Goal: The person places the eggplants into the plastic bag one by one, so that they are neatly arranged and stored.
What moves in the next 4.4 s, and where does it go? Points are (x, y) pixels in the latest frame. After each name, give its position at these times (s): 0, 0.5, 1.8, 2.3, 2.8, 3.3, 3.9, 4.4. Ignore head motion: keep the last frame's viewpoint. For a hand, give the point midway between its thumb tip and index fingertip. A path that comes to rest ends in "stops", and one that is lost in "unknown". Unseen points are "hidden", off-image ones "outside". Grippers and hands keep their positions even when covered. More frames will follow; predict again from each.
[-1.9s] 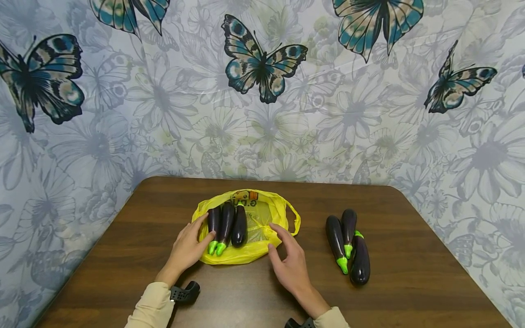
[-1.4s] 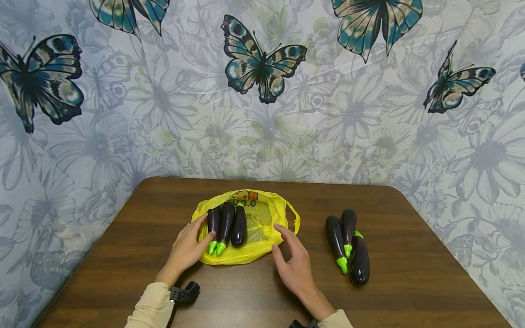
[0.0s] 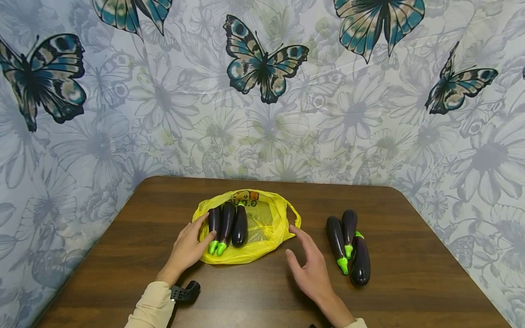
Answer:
right hand: (288, 240) (296, 241) (312, 240) (318, 239) (327, 237) (337, 235) (346, 234) (349, 235)

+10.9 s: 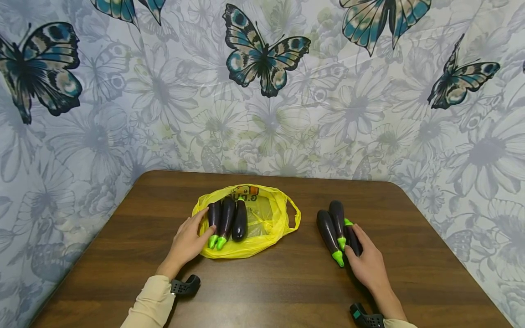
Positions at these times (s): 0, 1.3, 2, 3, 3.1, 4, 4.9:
dark purple eggplant with green stem: (353, 242) (342, 235) (329, 233) (313, 228) (310, 227) (288, 226) (272, 225)
right hand: (351, 236) (341, 233) (328, 231) (311, 224) (308, 225) (285, 222) (269, 221)

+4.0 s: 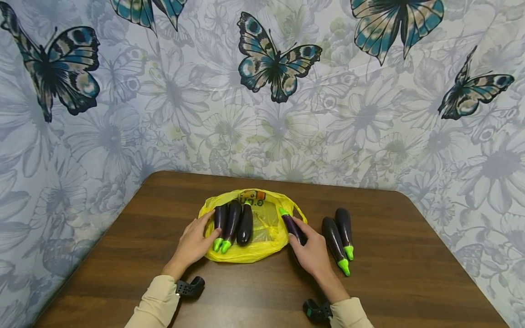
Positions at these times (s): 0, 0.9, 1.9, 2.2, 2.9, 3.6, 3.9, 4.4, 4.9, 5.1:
dark purple eggplant with green stem: (294, 231) (278, 229) (267, 234) (265, 233) stops
right hand: (292, 227) (275, 225) (269, 226) (266, 226) (264, 229) (264, 229) (268, 230) (272, 231) (276, 232) (276, 233)

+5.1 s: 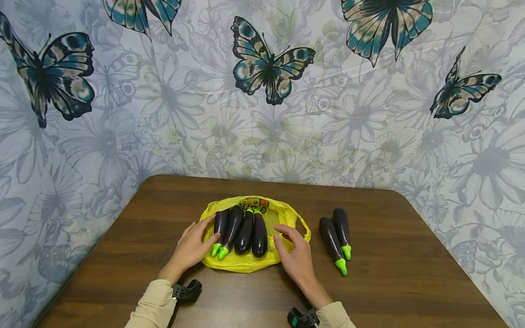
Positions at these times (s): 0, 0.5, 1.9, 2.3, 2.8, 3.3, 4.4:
right hand: (273, 234) (278, 236) (295, 241) (305, 238) (315, 235) (318, 232) (331, 232)

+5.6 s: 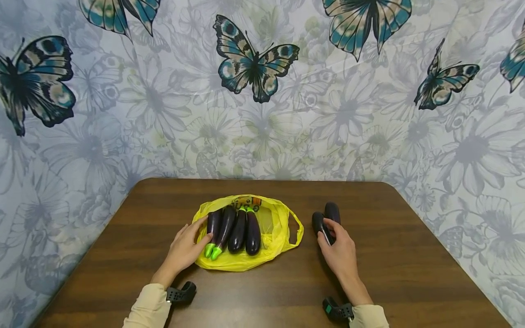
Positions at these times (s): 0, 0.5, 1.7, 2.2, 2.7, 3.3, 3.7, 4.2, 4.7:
dark purple eggplant with green stem: (324, 232) (323, 232) (315, 233) (314, 233) (315, 233) (313, 231) (311, 230) (308, 229) (303, 229)
right hand: (323, 229) (322, 230) (315, 233) (315, 232) (317, 231) (316, 230) (314, 228) (311, 227) (307, 227)

